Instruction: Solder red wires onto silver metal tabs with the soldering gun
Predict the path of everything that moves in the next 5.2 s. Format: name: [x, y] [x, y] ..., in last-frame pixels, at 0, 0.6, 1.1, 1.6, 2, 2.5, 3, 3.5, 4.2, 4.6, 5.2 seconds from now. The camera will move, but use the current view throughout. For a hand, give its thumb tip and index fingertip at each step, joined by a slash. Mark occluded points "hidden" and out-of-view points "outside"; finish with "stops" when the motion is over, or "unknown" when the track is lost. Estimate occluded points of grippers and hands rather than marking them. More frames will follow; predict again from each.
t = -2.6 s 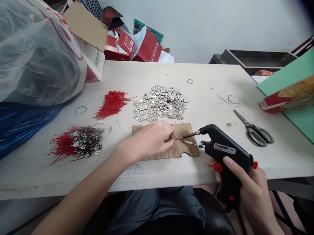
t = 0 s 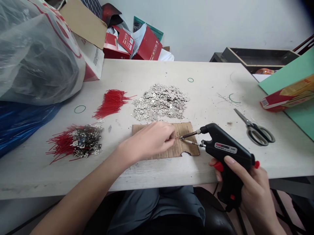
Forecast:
black soldering gun with red trigger: [229, 154] [232, 154] [258, 147] [252, 99] [247, 66] [224, 75] [221, 78] [219, 80] [216, 81] stops
right hand: [223, 153]/[215, 164] [228, 153]/[218, 160] [261, 148]/[243, 144] unknown

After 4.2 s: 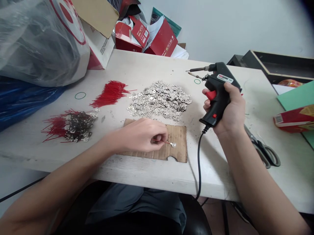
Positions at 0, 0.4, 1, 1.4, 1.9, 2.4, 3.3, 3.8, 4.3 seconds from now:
black soldering gun with red trigger: [221, 87] [220, 87] [219, 88] [218, 88] [218, 89] [217, 89] [215, 89] stops
right hand: [225, 81]/[213, 84] [224, 82]/[213, 83] [222, 82]/[211, 84] [221, 83]/[211, 85] [221, 82]/[209, 86] [220, 82]/[209, 86] [218, 82]/[207, 87] stops

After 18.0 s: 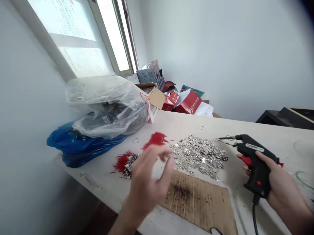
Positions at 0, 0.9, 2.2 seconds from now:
black soldering gun with red trigger: [256, 160] [270, 154] [273, 156]
left hand: [171, 158]/[172, 151] [154, 144]/[154, 144] [184, 157]/[181, 155]
right hand: [251, 154]/[248, 152] [271, 149]/[259, 148] [275, 150]/[262, 147]

